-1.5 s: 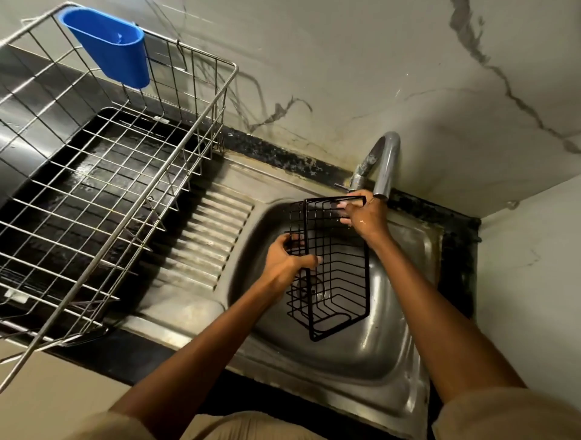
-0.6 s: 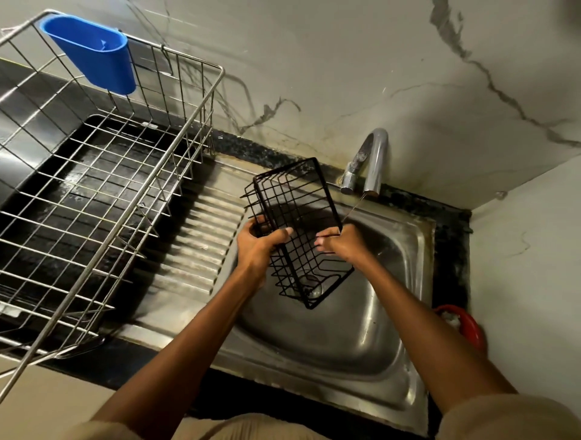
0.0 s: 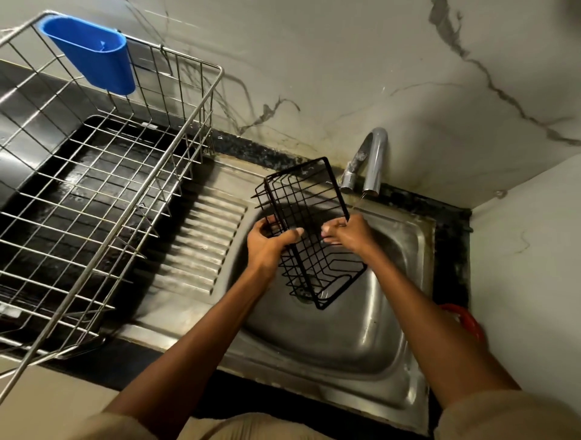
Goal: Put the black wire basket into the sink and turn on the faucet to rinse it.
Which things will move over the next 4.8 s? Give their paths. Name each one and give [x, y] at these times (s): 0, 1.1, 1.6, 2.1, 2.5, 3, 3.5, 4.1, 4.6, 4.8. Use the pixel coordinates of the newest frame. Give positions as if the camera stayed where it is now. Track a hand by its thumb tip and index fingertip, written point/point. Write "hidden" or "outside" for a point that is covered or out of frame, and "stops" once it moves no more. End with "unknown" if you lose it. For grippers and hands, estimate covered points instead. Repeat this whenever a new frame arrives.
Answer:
black wire basket: [310, 232] [302, 222] [331, 261] [356, 249] [348, 239] [343, 241] [334, 239] [314, 227] [308, 218] [314, 224]
left hand: [304, 231]/[283, 222] [293, 228]/[280, 223] [303, 253]/[312, 245] [323, 247]/[333, 240] [314, 245]/[326, 229] [308, 246]/[317, 229] [303, 258]/[302, 235] [292, 248]/[289, 234] [291, 256]/[287, 239] [297, 259]/[291, 239]
right hand: [325, 230]/[324, 230] [339, 230]/[337, 216] [334, 220]/[323, 212] [317, 237]/[330, 205] [313, 230]/[329, 203] [304, 233]/[309, 200] [308, 230]/[319, 201] [312, 242]/[306, 215] [317, 262]/[302, 251] [344, 223]/[333, 225]

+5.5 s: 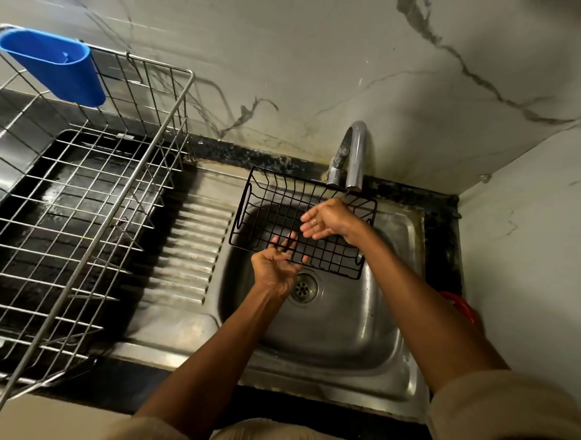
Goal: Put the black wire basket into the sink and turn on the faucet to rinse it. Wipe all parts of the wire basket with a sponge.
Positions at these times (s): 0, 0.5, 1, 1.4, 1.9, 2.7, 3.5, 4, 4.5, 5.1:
black wire basket: [302, 222] [308, 228] [296, 220] [296, 220] [302, 242] [330, 264] [329, 272] [321, 291] [319, 296] [310, 306]
small pale green sponge: [443, 311] [443, 311] [443, 311] [443, 311] [443, 311] [452, 318] [439, 286] [323, 219] [312, 225] [301, 233]
left hand: [286, 260]/[282, 240] [287, 261]/[283, 242] [283, 261]/[273, 239] [285, 260]/[275, 239] [302, 245]/[290, 251] [340, 249]/[291, 247] [339, 259]/[294, 254] [325, 272]/[291, 254] [305, 279]/[289, 266] [283, 280]/[288, 284]
right hand: [320, 216]/[306, 222] [324, 228]/[310, 224] [320, 246]/[324, 249] [320, 245]/[315, 249] [325, 229]/[318, 220] [439, 317]/[445, 306] [427, 290]/[431, 283] [329, 232]/[314, 209] [313, 227]/[307, 214] [321, 238]/[297, 220]

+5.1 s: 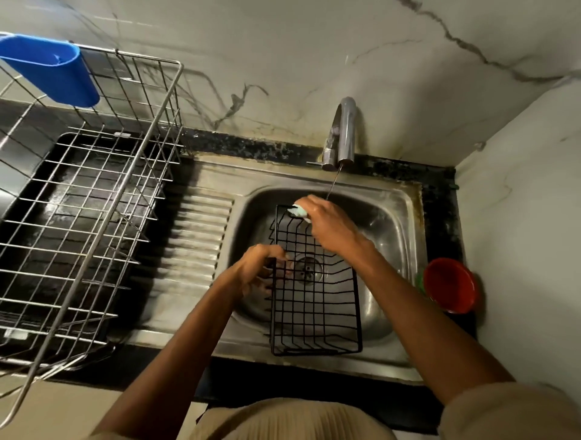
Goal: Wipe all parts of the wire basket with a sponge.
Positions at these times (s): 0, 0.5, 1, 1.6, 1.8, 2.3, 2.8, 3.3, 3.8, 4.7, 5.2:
black wire basket: [313, 281] [314, 285] [312, 285] [306, 268] [302, 261] [298, 258] [304, 249] [304, 253] [320, 256] [317, 255] [326, 255]
small pale green sponge: [299, 211] [287, 219] [285, 219] [322, 196] [314, 198] [317, 219] [307, 207] [315, 214] [277, 208] [289, 249] [290, 246]
left hand: [285, 258]/[291, 263] [285, 262]/[291, 268] [291, 264]/[292, 266] [306, 266]/[274, 249] [305, 262]/[273, 248] [312, 282]/[272, 260] [280, 253]/[256, 224] [275, 247]/[263, 229] [282, 251]/[283, 243] [275, 256]/[278, 249] [285, 261]/[284, 247]
right hand: [319, 216]/[295, 201] [304, 220]/[284, 203] [299, 221]/[277, 201] [325, 211]/[330, 179] [320, 204]/[311, 188] [311, 221]/[319, 201] [312, 214]/[306, 210] [331, 222]/[326, 223] [305, 223]/[288, 194] [301, 255]/[300, 230] [281, 254]/[288, 240]

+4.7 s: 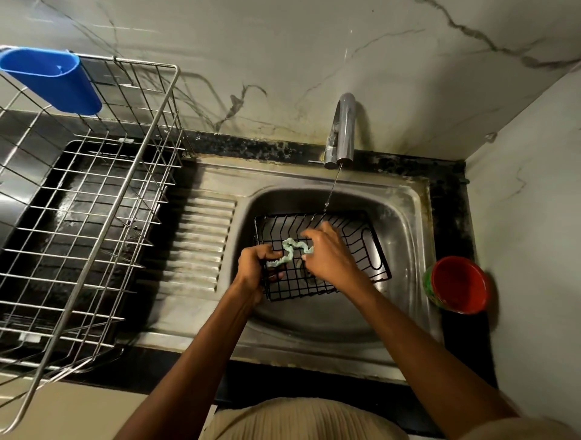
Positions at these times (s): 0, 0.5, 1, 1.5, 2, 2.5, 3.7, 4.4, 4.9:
black wire basket: [320, 256] [329, 256] [316, 255] [317, 261] [322, 261] [323, 261] [305, 262] [298, 256] [319, 273]
small pale green sponge: [290, 250] [291, 247] [305, 250] [322, 218] [279, 223] [296, 219] [334, 230] [340, 223] [329, 204]
left hand: [277, 258]/[279, 250] [286, 263]/[287, 248] [275, 261]/[279, 253] [275, 266]/[280, 258] [277, 262]/[281, 255] [275, 263]/[279, 254] [248, 270]/[257, 254] [253, 269]/[252, 245] [289, 264]/[271, 229]
right hand: [304, 256]/[303, 231] [284, 255]/[291, 241] [310, 241]/[300, 245] [311, 214]/[313, 233] [285, 222]/[286, 216] [299, 216]/[298, 218] [347, 226]/[329, 215] [344, 229]/[344, 226] [340, 209]/[321, 199]

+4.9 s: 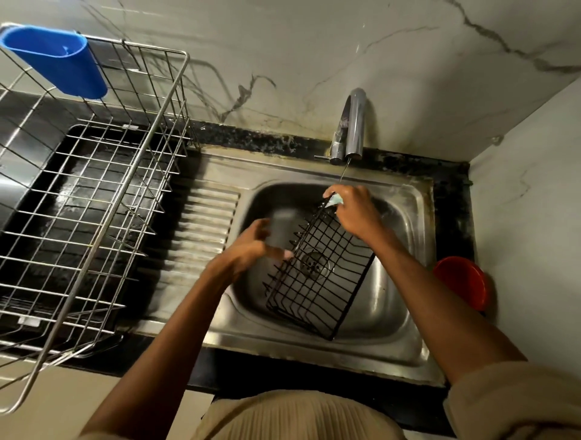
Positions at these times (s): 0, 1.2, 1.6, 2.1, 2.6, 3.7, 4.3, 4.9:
black wire basket: [320, 268] [313, 262] [305, 254] [285, 240] [294, 242] [331, 254] [331, 258] [334, 266]
small pale green sponge: [334, 200] [340, 207] [330, 240] [334, 261] [335, 237] [310, 228] [313, 217] [312, 222]
left hand: [293, 258]/[275, 223] [294, 232]/[293, 227] [284, 232]/[288, 229] [258, 225]/[256, 223] [266, 231]/[266, 230] [283, 226]/[286, 230] [279, 223]/[289, 229] [291, 223]/[292, 227]
right hand: [345, 205]/[326, 194] [342, 216]/[339, 206] [329, 242]/[332, 234] [337, 264]/[339, 257] [331, 235]/[334, 235] [318, 231]/[313, 220] [319, 224]/[314, 212] [318, 232]/[314, 219]

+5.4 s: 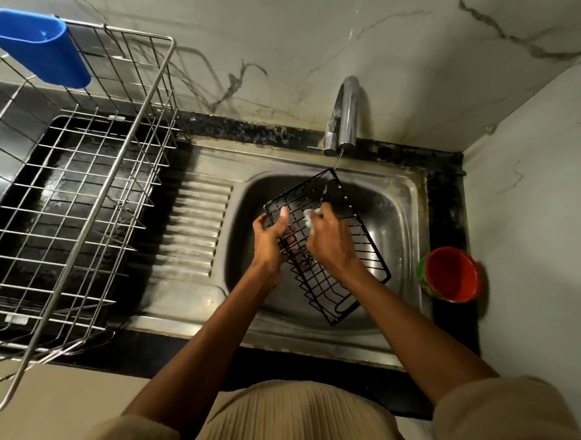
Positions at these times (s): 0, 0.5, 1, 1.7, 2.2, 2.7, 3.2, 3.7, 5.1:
black wire basket: [327, 246] [323, 239] [318, 237] [311, 236] [317, 234] [306, 233] [308, 231] [297, 223] [297, 243]
small pale green sponge: [310, 217] [283, 229] [290, 238] [297, 243] [318, 220] [283, 247] [282, 250] [280, 254] [299, 247]
left hand: [287, 211]/[276, 216] [281, 203]/[284, 222] [273, 206]/[272, 218] [264, 212]/[264, 221] [269, 213]/[269, 219] [257, 199]/[264, 206] [251, 203]/[268, 204] [232, 203]/[261, 205] [247, 208]/[267, 219]
right hand: [309, 227]/[308, 216] [281, 246]/[276, 243] [291, 251]/[284, 245] [294, 248]/[303, 222] [323, 232]/[318, 211] [273, 253]/[267, 241] [281, 243]/[276, 233] [277, 257]/[271, 246] [310, 263]/[293, 251]

